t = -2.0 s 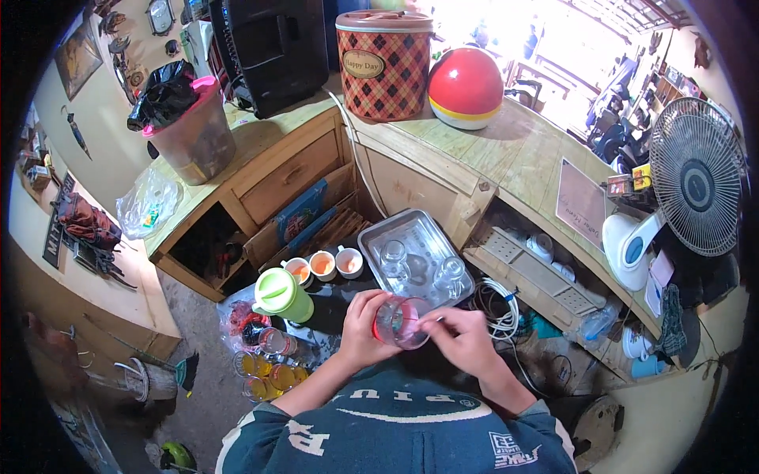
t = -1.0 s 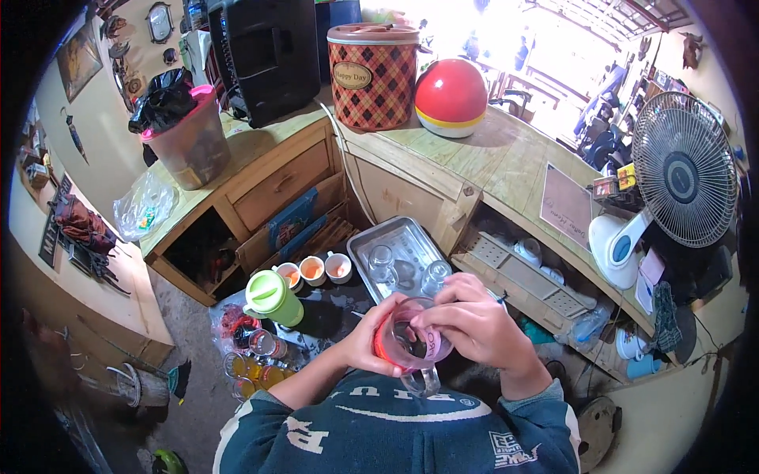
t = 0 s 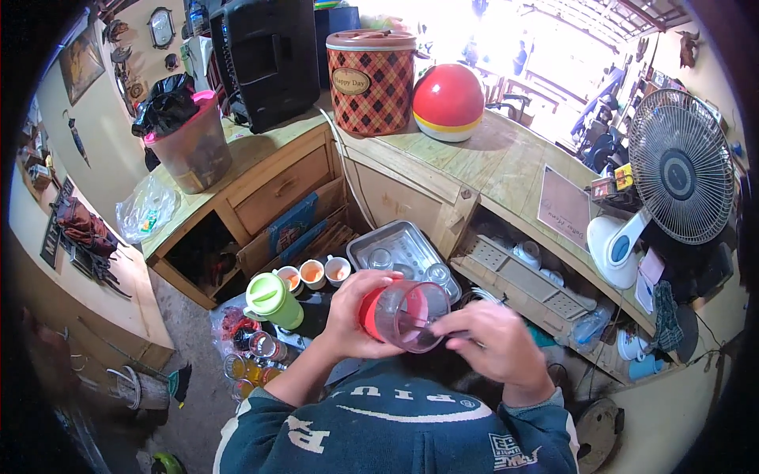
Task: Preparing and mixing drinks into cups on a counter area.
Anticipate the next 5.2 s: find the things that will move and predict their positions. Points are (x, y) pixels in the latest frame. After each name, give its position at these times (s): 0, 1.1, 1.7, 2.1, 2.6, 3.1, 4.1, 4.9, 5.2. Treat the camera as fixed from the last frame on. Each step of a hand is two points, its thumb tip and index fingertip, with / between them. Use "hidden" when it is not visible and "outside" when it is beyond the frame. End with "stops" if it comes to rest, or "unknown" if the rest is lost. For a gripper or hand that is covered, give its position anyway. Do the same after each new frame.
clear glass mug with red band: (403, 315) (387, 320) (384, 339) (390, 341) (390, 334) (369, 318) (307, 327) (287, 326) (313, 312)
metal spoon: (425, 331) (395, 314) (396, 314) (408, 313) (434, 313) (418, 358) (320, 316) (262, 307) (302, 277)
left hand: (409, 342)/(390, 281) (384, 364)/(379, 281) (352, 375)/(402, 312) (358, 377)/(400, 303) (392, 364)/(386, 295) (378, 320)/(349, 305) (322, 355)/(296, 302) (266, 355)/(298, 300) (305, 345)/(316, 283)
right hand: (446, 349)/(446, 331) (433, 314)/(423, 304) (439, 321)/(427, 314) (440, 319)/(441, 309) (453, 329)/(461, 319) (432, 364)/(437, 354) (337, 316)/(337, 309) (294, 298)/(277, 288) (320, 274)/(308, 266)

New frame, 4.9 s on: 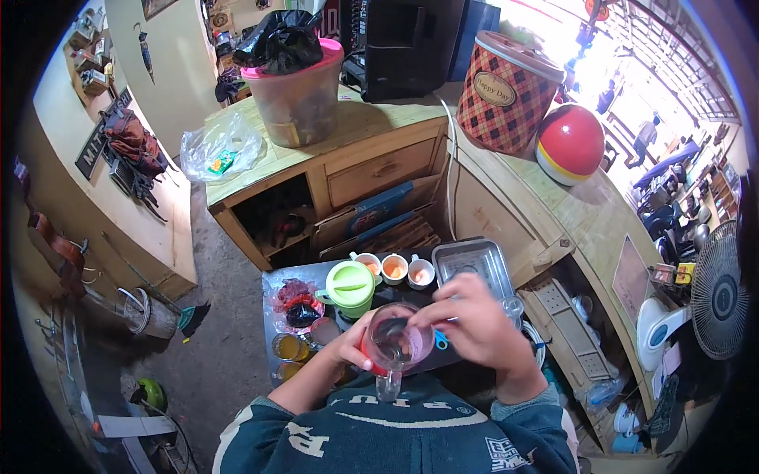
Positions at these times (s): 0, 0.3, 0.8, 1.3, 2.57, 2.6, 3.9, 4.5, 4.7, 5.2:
clear glass mug with red band: (395, 340) (428, 333) (460, 309) (438, 316) (409, 347) (410, 347) (390, 366) (385, 364) (384, 367) (376, 371)
metal spoon: (401, 331) (455, 310) (497, 310) (478, 338) (444, 334) (429, 339) (407, 324) (401, 362) (430, 350) (435, 370)
left hand: (367, 368)/(409, 312) (414, 366)/(435, 301) (462, 336)/(456, 279) (440, 333)/(431, 297) (417, 381)/(405, 318) (415, 383)/(406, 319) (343, 379)/(417, 348) (335, 378)/(404, 342) (339, 391)/(395, 334) (371, 401)/(379, 327)
right hand: (440, 329)/(430, 317) (474, 310)/(467, 301) (517, 311)/(509, 301) (486, 341)/(478, 335) (460, 337)/(455, 329) (451, 343)/(442, 336) (434, 332)/(425, 323) (429, 361)/(417, 363) (451, 373)/(444, 366) (446, 397)/(449, 375)

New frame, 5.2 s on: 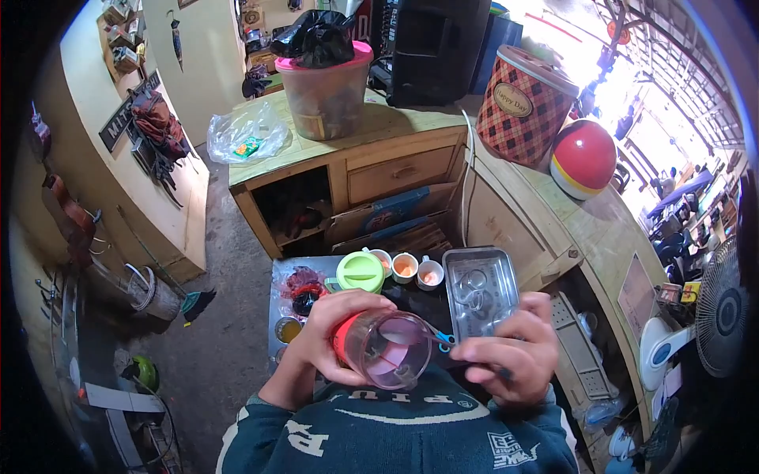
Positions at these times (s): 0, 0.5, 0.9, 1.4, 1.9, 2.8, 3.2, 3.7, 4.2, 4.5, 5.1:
clear glass mug with red band: (382, 347) (386, 336) (369, 332) (379, 322) (385, 309) (379, 335) (363, 344) (376, 342) (379, 326) (386, 318) (385, 320)
metal spoon: (444, 344) (433, 381) (387, 386) (402, 342) (404, 321) (390, 310) (383, 333) (399, 353) (424, 373) (402, 350) (407, 330)
left hand: (372, 380)/(391, 302) (385, 340)/(376, 320) (384, 331)/(331, 341) (376, 324)/(356, 322) (393, 322)/(370, 291) (322, 348)/(414, 317) (334, 315)/(399, 367) (355, 391)/(397, 308) (394, 333)/(377, 296) (393, 324)/(376, 301) (393, 348)/(378, 286)
right hand: (452, 375)/(458, 349) (460, 414)/(456, 385) (419, 422)/(406, 394) (399, 392)/(424, 370) (419, 335)/(440, 328) (383, 300)/(406, 277) (353, 317)/(377, 296) (414, 393)/(438, 350) (435, 389)/(440, 377) (432, 348)/(420, 356) (428, 340)/(439, 332)

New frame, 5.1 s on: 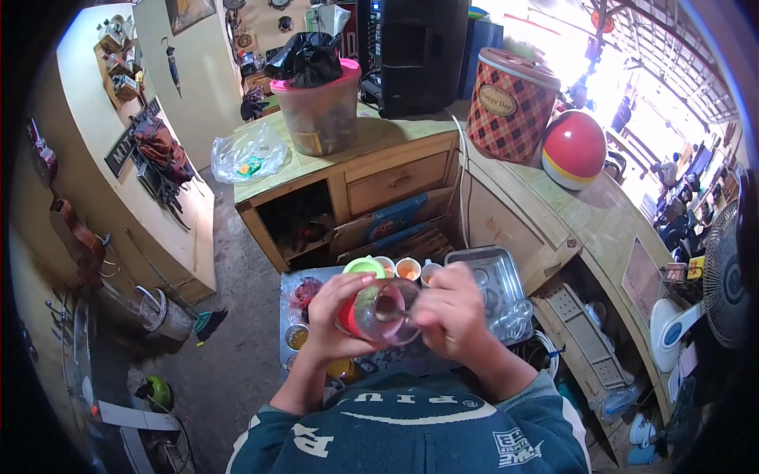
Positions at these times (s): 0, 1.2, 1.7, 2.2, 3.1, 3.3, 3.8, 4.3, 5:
clear glass mug with red band: (381, 313) (388, 352) (370, 354) (373, 347) (373, 327) (377, 330) (376, 319) (379, 311) (397, 325)
metal spoon: (396, 315) (385, 324) (387, 292) (380, 316) (416, 343) (444, 350) (421, 349) (408, 329) (414, 311)
left hand: (391, 340)/(371, 281) (344, 349)/(413, 326) (325, 347)/(407, 350) (299, 333)/(396, 348) (377, 357)/(363, 290) (383, 348)/(359, 301) (382, 327)/(352, 312) (385, 319)/(369, 303) (400, 359)/(390, 294)
right hand: (415, 321)/(428, 316) (395, 329)/(394, 305) (413, 309)/(408, 288) (390, 314)/(383, 294) (447, 347)/(444, 303) (436, 363)/(426, 321) (422, 355)/(412, 346) (416, 341)/(417, 327) (438, 311)/(423, 295)

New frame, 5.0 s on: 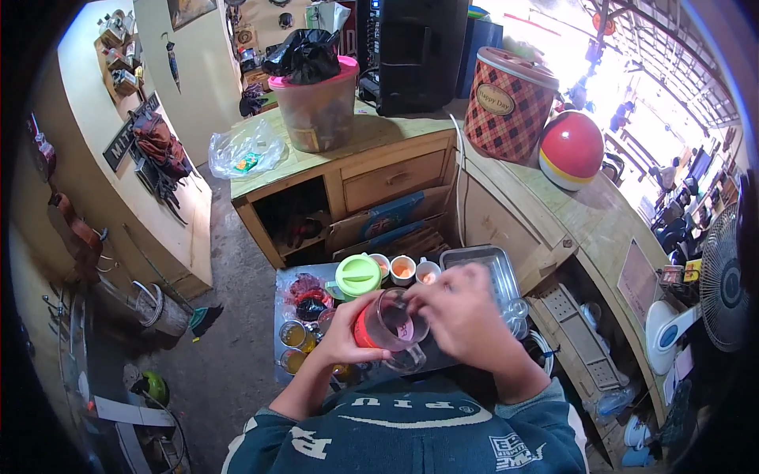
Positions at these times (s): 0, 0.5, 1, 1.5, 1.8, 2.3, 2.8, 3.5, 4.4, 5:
clear glass mug with red band: (390, 322) (378, 353) (379, 364) (380, 341) (383, 330) (383, 309) (376, 295) (382, 306) (370, 336) (385, 337)
metal spoon: (406, 308) (390, 310) (390, 319) (391, 319) (421, 320) (402, 330) (402, 319) (388, 286) (364, 329) (386, 329)
left hand: (393, 357)/(384, 292) (329, 356)/(408, 343) (326, 354)/(404, 357) (342, 361)/(393, 313) (383, 365)/(385, 295) (396, 325)/(373, 284) (392, 311)/(371, 275) (390, 337)/(376, 276) (322, 338)/(403, 328) (377, 372)/(401, 305)
right hand: (430, 309)/(415, 293) (425, 314)/(407, 307) (420, 327)/(406, 310) (428, 330)/(413, 307) (440, 332)/(427, 298) (430, 333)/(414, 329) (398, 328)/(393, 318) (414, 288)/(406, 284) (395, 310)/(378, 308) (399, 331)/(395, 321)

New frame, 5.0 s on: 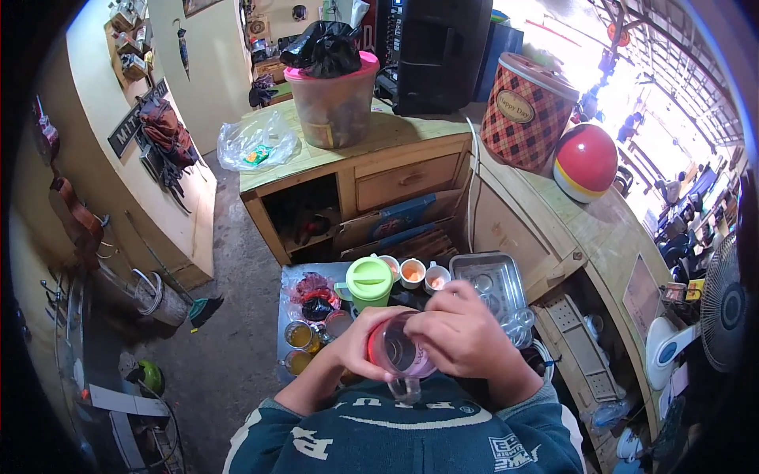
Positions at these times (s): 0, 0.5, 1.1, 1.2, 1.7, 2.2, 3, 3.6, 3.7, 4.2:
clear glass mug with red band: (400, 346) (397, 331) (380, 305) (377, 307) (376, 295) (399, 308) (408, 327) (403, 338) (401, 342) (410, 345)
metal spoon: (406, 340) (410, 332) (399, 334) (418, 339) (403, 316) (415, 317) (424, 325) (410, 328) (417, 316) (422, 335)
left hand: (390, 381)/(416, 313) (404, 359)/(401, 295) (396, 322)/(377, 293) (397, 324)/(373, 294) (390, 305)/(376, 282) (403, 324)/(395, 285) (420, 357)/(412, 295) (384, 352)/(417, 307) (369, 348)/(423, 320) (395, 365)/(424, 318)
right hand: (418, 343)/(416, 333) (421, 332)/(420, 321) (418, 345)/(412, 334) (426, 342)/(418, 333) (439, 312)/(414, 316) (425, 323)/(426, 321) (450, 317)/(442, 309) (444, 318)/(432, 308) (452, 302)/(442, 293) (444, 313)/(438, 305)

